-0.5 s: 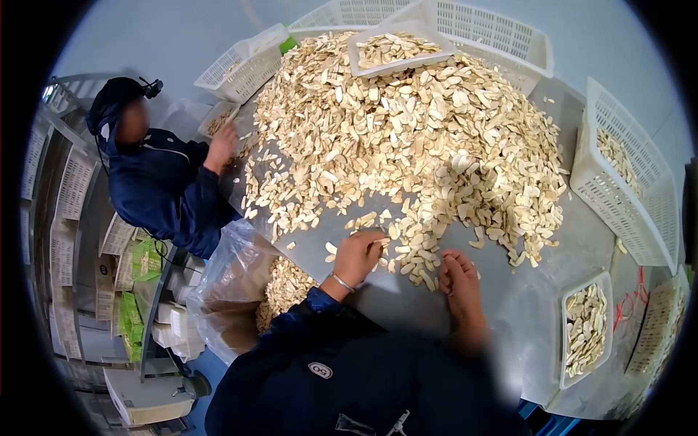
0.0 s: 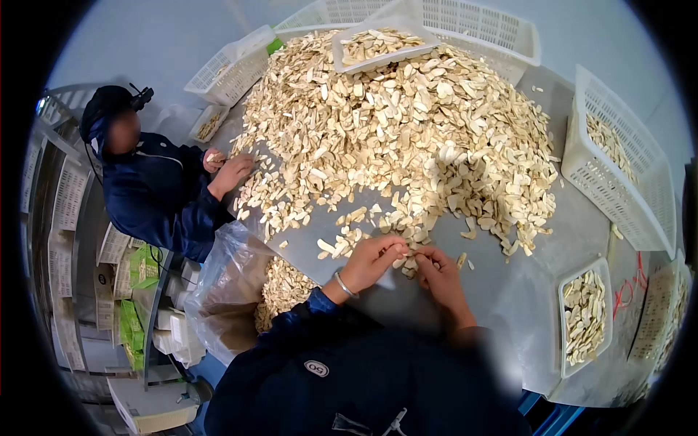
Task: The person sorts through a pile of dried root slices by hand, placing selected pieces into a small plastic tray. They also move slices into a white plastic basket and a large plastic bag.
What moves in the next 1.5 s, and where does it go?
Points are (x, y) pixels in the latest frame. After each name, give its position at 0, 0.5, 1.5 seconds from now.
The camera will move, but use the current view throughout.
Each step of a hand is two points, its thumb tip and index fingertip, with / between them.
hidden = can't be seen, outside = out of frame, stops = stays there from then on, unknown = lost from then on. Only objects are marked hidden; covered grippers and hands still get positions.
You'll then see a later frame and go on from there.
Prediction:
right hand: (421, 254)/(414, 252) (439, 248)/(433, 252) (436, 249)/(429, 248)

